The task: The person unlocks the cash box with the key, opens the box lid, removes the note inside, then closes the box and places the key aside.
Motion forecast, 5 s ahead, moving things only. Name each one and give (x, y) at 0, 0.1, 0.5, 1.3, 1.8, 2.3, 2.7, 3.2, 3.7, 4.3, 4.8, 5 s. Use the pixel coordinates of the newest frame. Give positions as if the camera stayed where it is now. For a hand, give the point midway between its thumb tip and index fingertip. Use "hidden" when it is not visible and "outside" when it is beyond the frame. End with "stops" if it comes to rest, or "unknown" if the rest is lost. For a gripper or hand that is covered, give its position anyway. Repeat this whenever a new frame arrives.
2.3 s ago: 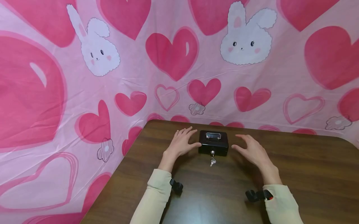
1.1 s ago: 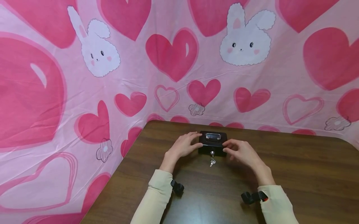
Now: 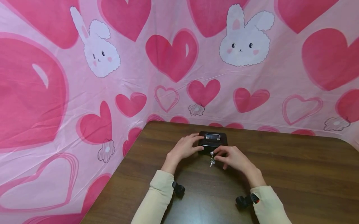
right hand: (215, 158) (214, 158) (212, 159) (213, 159) (213, 160) (215, 161) (215, 160) (219, 154) (227, 148) stops

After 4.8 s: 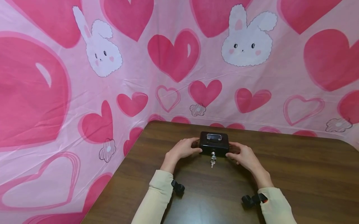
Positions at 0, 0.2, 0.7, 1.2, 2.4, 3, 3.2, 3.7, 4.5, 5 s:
left hand: (201, 145) (202, 145) (202, 145) (201, 144) (202, 136) (203, 129) (203, 127) (203, 127) (202, 130) (202, 137)
right hand: (228, 149) (229, 149) (229, 149) (229, 149) (228, 143) (230, 134) (230, 131) (230, 130) (228, 135) (227, 141)

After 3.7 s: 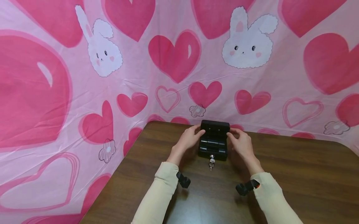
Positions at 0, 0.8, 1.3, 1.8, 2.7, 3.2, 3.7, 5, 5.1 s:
left hand: (203, 128) (202, 131) (202, 138) (201, 142) (202, 148) stops
right hand: (230, 132) (228, 136) (227, 142) (227, 145) (223, 149) stops

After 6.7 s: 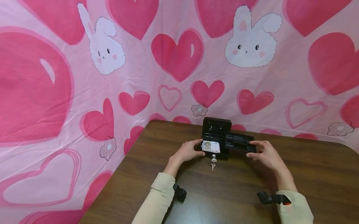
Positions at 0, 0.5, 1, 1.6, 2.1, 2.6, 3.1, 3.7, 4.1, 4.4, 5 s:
right hand: (250, 150) (255, 152) (254, 150) (250, 149) (251, 148) (250, 142) (241, 141) (230, 142) (225, 146) (222, 147) (219, 149)

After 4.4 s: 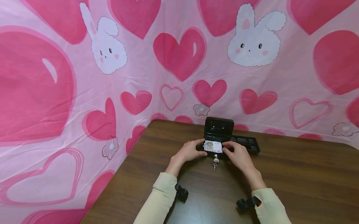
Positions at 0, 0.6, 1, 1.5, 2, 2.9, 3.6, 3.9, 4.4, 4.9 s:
folded banknote with brown portrait: (213, 146) (212, 147) (212, 146) (211, 145) (210, 144) (211, 142) (221, 137) (227, 136) (235, 140) (237, 153)
right hand: (224, 147) (221, 149) (220, 148) (217, 147) (215, 148) (217, 146) (230, 141) (236, 141) (245, 144) (251, 151)

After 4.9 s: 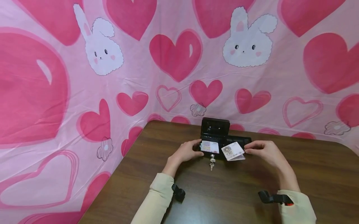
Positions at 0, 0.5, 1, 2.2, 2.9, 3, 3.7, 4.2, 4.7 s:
folded banknote with brown portrait: (233, 151) (235, 160) (236, 159) (239, 162) stops
folded pale purple banknote: (210, 147) (210, 147) (210, 147) (210, 147) (210, 147) (210, 147) (208, 144) (210, 143) (219, 140)
right hand: (246, 149) (240, 160) (239, 162) (233, 147) (218, 148) (218, 148) (214, 147) (217, 144) (226, 141)

